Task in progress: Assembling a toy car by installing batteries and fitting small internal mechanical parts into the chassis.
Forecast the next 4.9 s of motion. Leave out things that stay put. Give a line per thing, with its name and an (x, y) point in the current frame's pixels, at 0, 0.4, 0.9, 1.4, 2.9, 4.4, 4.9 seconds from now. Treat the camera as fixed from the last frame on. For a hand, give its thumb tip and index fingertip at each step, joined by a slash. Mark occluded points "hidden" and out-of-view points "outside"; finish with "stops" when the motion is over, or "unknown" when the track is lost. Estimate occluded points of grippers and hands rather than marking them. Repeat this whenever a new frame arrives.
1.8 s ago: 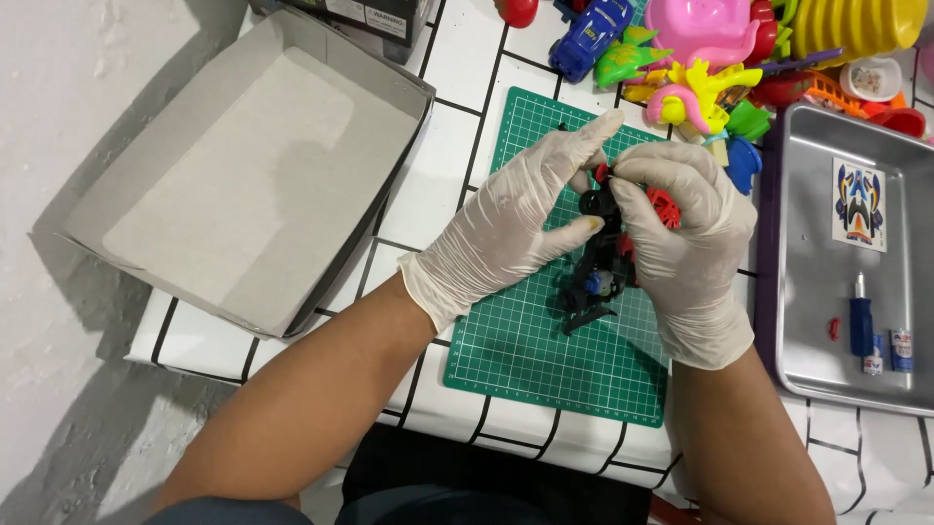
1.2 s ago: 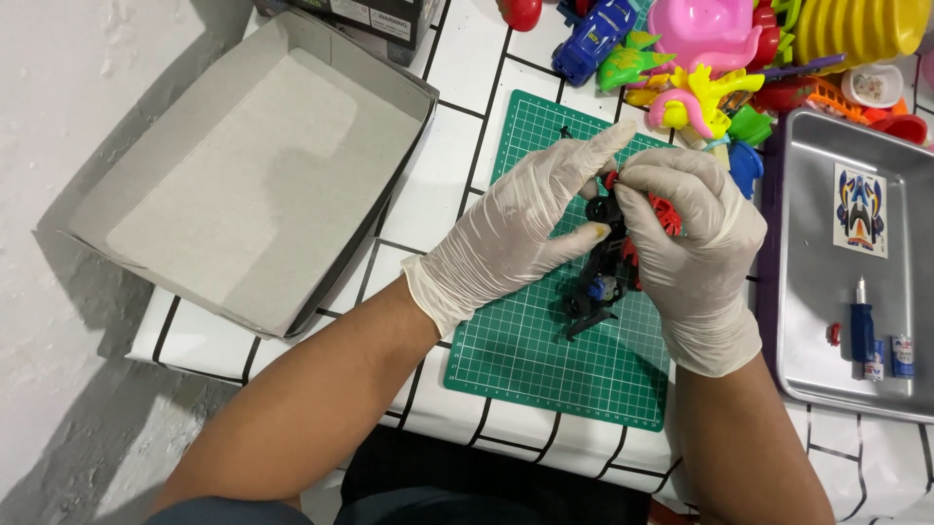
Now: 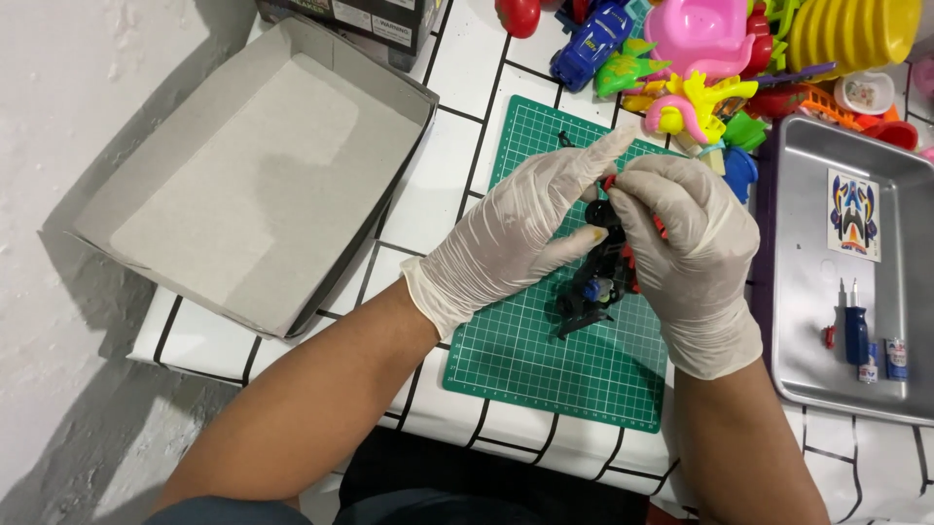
black toy car chassis: (600, 262) (602, 261) (602, 265) (606, 264) (588, 247) stops
left hand: (601, 221)/(616, 141) (600, 223)/(617, 141) (599, 223)/(619, 146) (602, 225)/(624, 141) (553, 219)/(574, 130) (551, 191)/(560, 106) (521, 203)/(505, 192)
right hand: (617, 181)/(622, 175) (626, 179)/(627, 178) (621, 180)/(624, 178) (620, 177)/(625, 176) (638, 191)/(639, 184) (570, 185)/(565, 169) (631, 178)/(628, 171)

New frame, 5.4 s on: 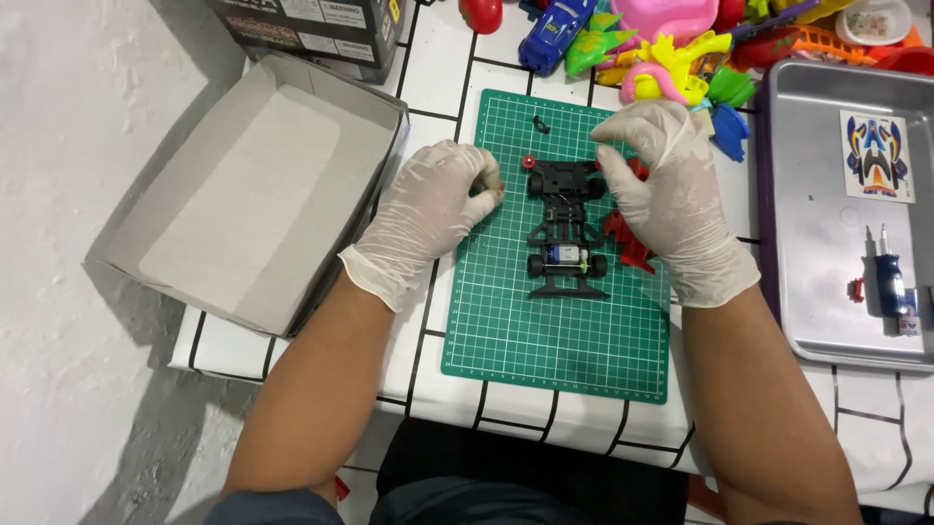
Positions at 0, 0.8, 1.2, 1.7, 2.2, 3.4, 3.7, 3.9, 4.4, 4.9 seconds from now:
small red guide roller: (501, 191) (552, 185) (621, 295) (614, 296) stops
small red guide roller: hidden hidden hidden hidden hidden (534, 189) (567, 314) (565, 312) (561, 308) (528, 292)
left hand: (496, 196)/(492, 198) (549, 174)/(547, 163) (562, 313)/(588, 221) (555, 295)/(573, 238) (553, 295)/(573, 236) (530, 193)/(540, 183) (562, 320)/(572, 312) (548, 337)/(556, 323) (516, 308)/(520, 287) (520, 304)/(511, 296)
right hand: (603, 149)/(598, 140) (553, 183)/(549, 165) (620, 307)/(622, 287) (613, 305)/(615, 285) (604, 297)/(607, 281) (638, 302)/(646, 283) (562, 343)/(578, 311) (548, 341)/(555, 319) (557, 315)/(559, 292) (532, 293)/(528, 275)

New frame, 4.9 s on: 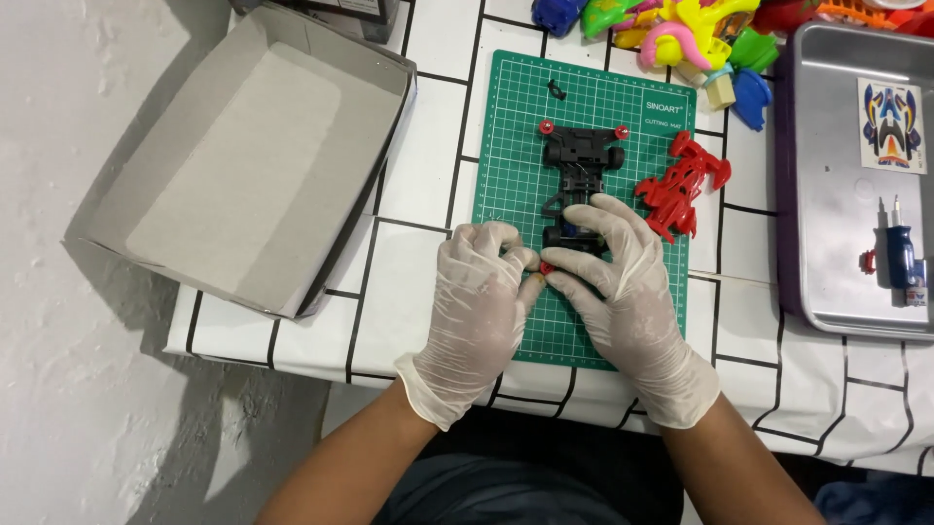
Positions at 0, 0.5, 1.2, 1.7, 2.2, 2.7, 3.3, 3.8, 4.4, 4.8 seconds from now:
left hand: (536, 281)/(526, 273) (535, 278)/(527, 280) (499, 258)/(511, 247) (490, 221)/(493, 219) (589, 313)/(590, 303) (647, 383)/(652, 383) (661, 399)/(672, 389) (655, 395)/(661, 386) (648, 390)/(651, 384) (650, 368)/(652, 329)
right hand: (550, 270)/(546, 251) (547, 274)/(543, 253) (593, 267)/(594, 247) (628, 261)/(622, 244) (632, 319)/(644, 304) (656, 390)/(672, 388) (662, 387)/(684, 393) (673, 390)/(683, 393) (653, 391)/(659, 378) (676, 353)/(690, 350)

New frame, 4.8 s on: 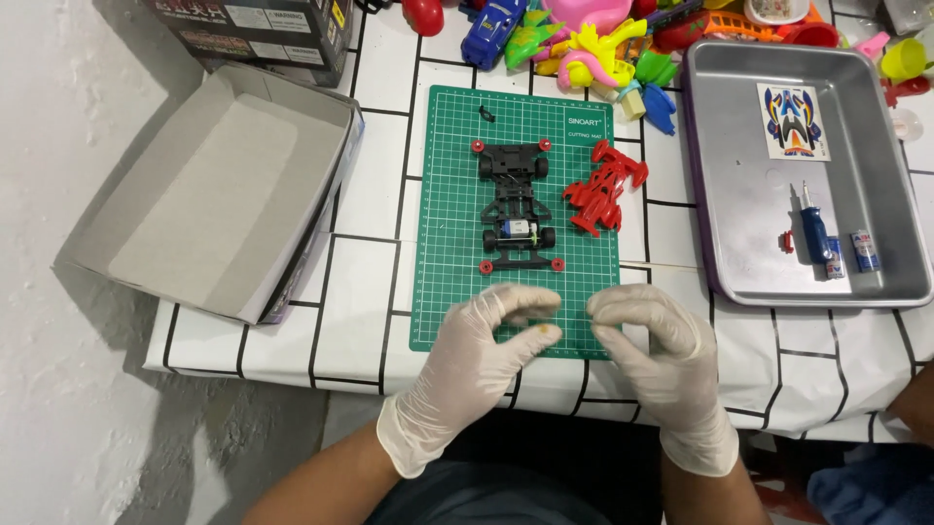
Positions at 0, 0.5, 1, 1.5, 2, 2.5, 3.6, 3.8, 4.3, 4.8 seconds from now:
left hand: (562, 335)/(562, 301) (533, 271)/(540, 229) (535, 271)/(542, 247) (511, 245)/(522, 246) (509, 247)/(525, 241) (511, 242)/(522, 240) (528, 279)/(535, 241) (528, 279)/(536, 241) (530, 279)/(537, 222) (449, 223)/(447, 213)
right hand: (591, 324)/(598, 317) (562, 266)/(564, 261) (550, 271)/(550, 265) (558, 275)/(553, 264) (552, 277)/(550, 275) (550, 276)/(555, 265) (560, 276)/(563, 272) (559, 276)/(571, 279) (571, 240)/(567, 212) (583, 230)/(577, 210)

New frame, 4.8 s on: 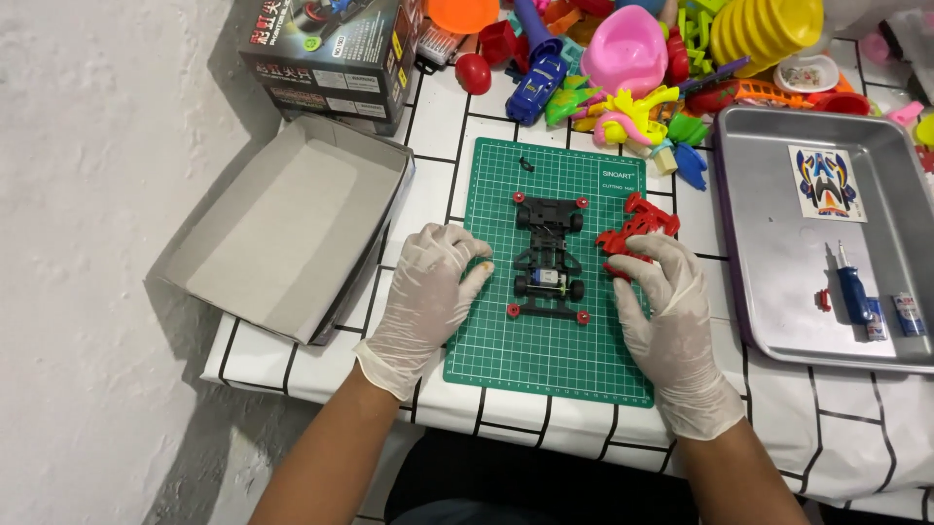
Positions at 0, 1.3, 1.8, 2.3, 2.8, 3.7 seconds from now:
left hand: (489, 266)/(488, 256) (537, 317)/(542, 273) (536, 313)/(543, 272) (488, 249)/(492, 231) (481, 270)/(477, 266) (558, 207)/(568, 199)
right hand: (617, 279)/(611, 260) (556, 235)/(560, 219) (558, 234)/(562, 216) (608, 227)/(587, 215) (619, 223)/(609, 201) (589, 226)/(601, 205)

